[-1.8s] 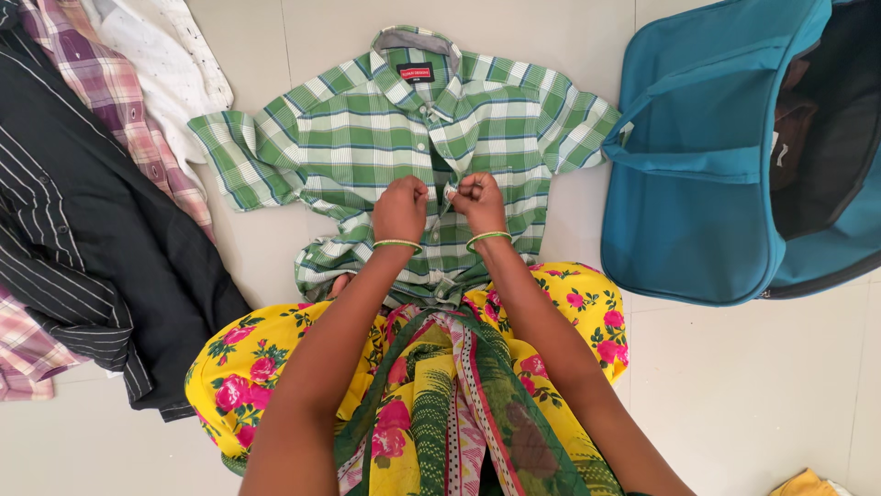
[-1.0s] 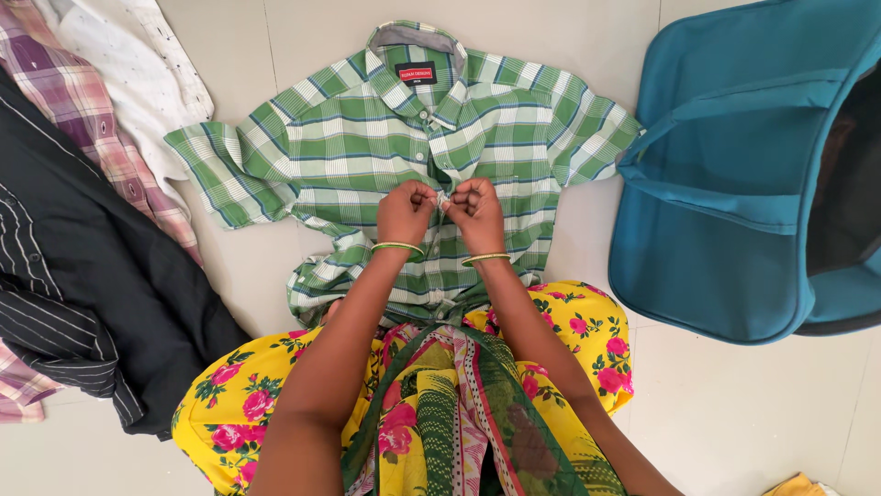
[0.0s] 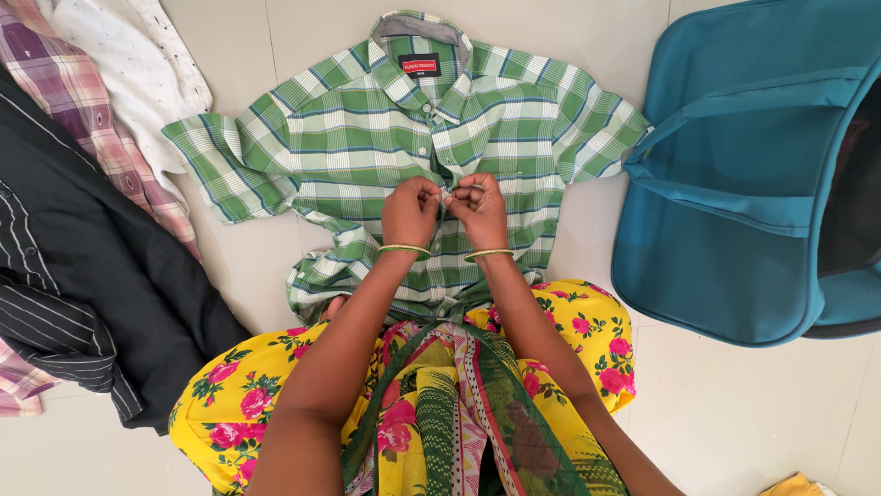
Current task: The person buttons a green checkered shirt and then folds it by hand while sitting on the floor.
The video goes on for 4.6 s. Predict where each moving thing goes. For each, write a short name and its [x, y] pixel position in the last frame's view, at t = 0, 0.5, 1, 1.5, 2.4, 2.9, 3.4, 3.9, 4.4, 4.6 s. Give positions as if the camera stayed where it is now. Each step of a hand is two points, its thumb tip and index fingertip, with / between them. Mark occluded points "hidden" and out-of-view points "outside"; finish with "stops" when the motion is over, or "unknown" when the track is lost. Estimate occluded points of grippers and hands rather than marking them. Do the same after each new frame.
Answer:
left hand: [438, 198]/[434, 194] [437, 198]/[434, 193] [447, 196]/[428, 188] [438, 197]/[420, 182] [436, 201]/[422, 182] [432, 211]/[421, 188] [426, 205]/[417, 188] [425, 205]/[423, 202] stops
right hand: [448, 201]/[463, 183] [450, 201]/[463, 183] [447, 204]/[461, 185] [442, 207]/[457, 187] [444, 206]/[459, 186] [454, 194]/[459, 175] [451, 198]/[447, 175] [452, 196]/[448, 182] [431, 211]/[434, 198] [431, 211]/[436, 200]

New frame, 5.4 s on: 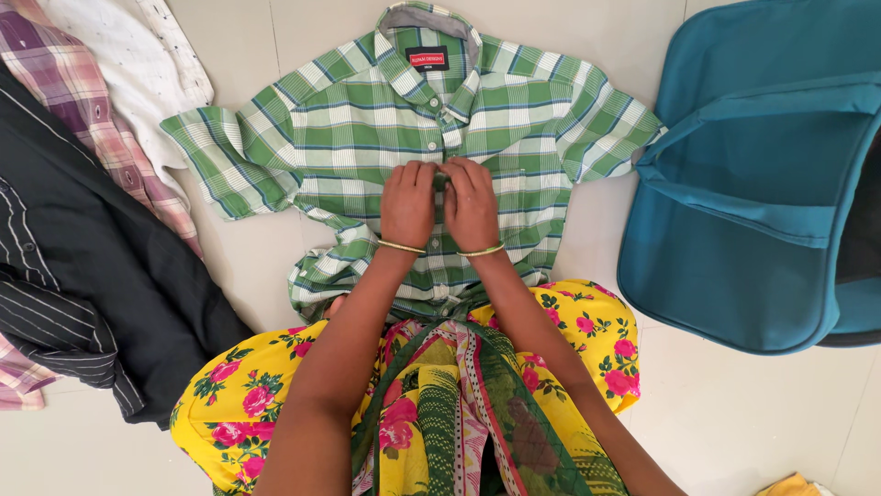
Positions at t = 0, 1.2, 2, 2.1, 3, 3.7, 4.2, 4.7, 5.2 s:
green checkered shirt: [434, 182] [436, 200] stops
left hand: [430, 188]/[432, 168] [428, 218]/[428, 171] [425, 188]/[430, 170] [427, 187]/[431, 172] [437, 176]/[432, 170] stops
right hand: [452, 186]/[445, 168] [448, 195]/[450, 175] [447, 188]/[462, 188] [452, 188]/[462, 185] [450, 185]/[472, 169] stops

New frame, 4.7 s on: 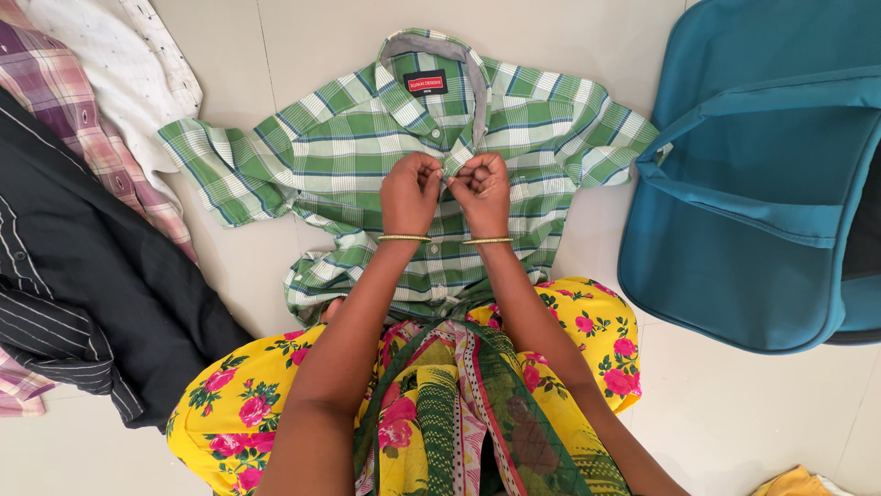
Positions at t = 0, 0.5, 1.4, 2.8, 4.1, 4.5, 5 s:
green checkered shirt: [436, 197] [435, 197] [436, 196] [435, 196] [438, 190] [422, 179] [399, 141]
left hand: [439, 172]/[434, 167] [439, 173]/[435, 166] [435, 169]/[415, 155] [436, 176]/[426, 159] [398, 207]/[387, 157] [385, 215]/[350, 152] [351, 193]/[303, 148]
right hand: [449, 180]/[469, 165] [449, 180]/[465, 167] [444, 180]/[463, 171] [449, 176]/[465, 171] [425, 299]/[430, 251] [425, 289]/[422, 230] [441, 206]/[413, 188]

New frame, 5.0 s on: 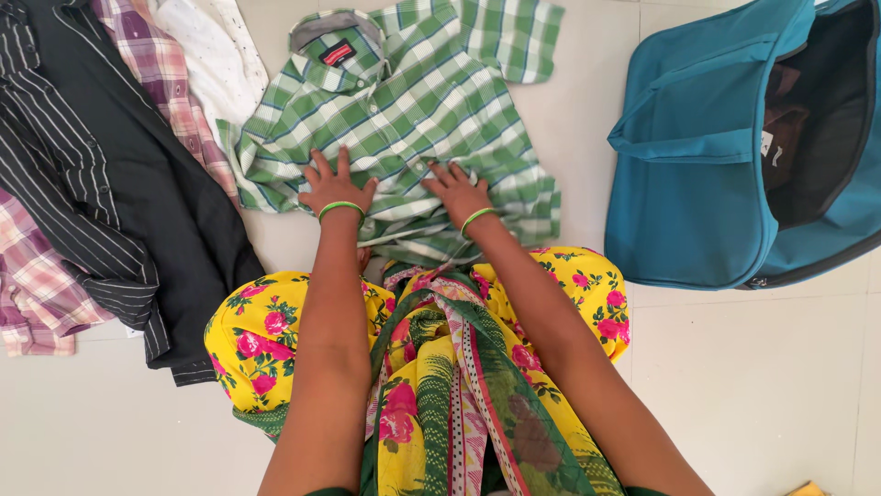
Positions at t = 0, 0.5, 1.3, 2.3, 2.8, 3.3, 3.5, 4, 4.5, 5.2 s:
green checkered shirt: [417, 143] [426, 129] [426, 130] [423, 131] [423, 125] [420, 129] [423, 131] [435, 108] [426, 134] [419, 110]
left hand: [376, 184]/[342, 147] [368, 189]/[342, 163] [355, 206]/[308, 154] [316, 184]/[272, 180] [357, 195]/[329, 171] [377, 238]/[355, 196] [372, 234]/[356, 194] [310, 172]/[305, 159] [231, 221]/[241, 192] unknown
right hand: [450, 199]/[426, 184] [539, 168]/[537, 134] [506, 231]/[497, 164] [519, 222]/[535, 209] [513, 213]/[537, 164] [573, 196]/[569, 172] [589, 202]/[586, 186] [625, 199]/[627, 189] [643, 224]/[645, 213] [599, 47]/outside

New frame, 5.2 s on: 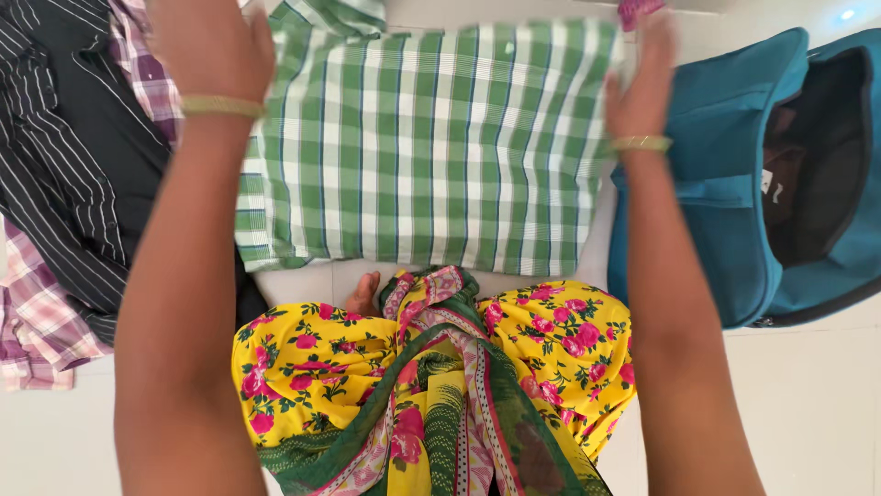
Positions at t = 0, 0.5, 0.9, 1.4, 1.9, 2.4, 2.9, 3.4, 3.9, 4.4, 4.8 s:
right hand: [611, 84]/[644, 35] [545, 197]/[557, 166] [556, 193]/[569, 161] [523, 242]/[536, 209] [515, 276]/[523, 237] [533, 250]/[528, 238] [563, 210]/[568, 204] [560, 258]/[554, 253] [459, 264]/[448, 238] [578, 253]/[585, 206] [566, 285]/[566, 246]

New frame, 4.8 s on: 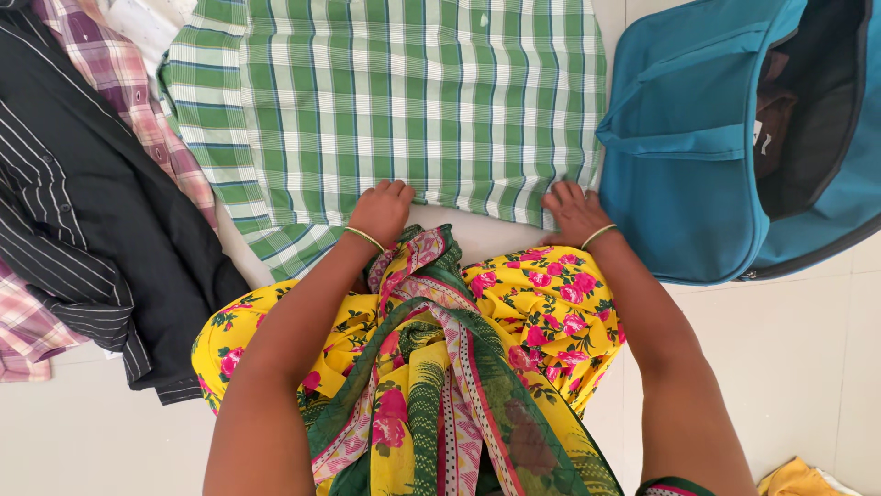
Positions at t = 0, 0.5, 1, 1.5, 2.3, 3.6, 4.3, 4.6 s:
left hand: [400, 212]/[406, 199] [418, 238]/[407, 233] [385, 163]/[381, 135] [356, 158]/[340, 117] [353, 161]/[340, 122] [355, 162]/[339, 121] stops
right hand: [546, 243]/[545, 204] [592, 213]/[575, 210] [428, 198]/[421, 160] [542, 123]/[563, 95] [453, 115]/[451, 80] outside [251, 69]/[234, 18] [268, 78]/[251, 25]

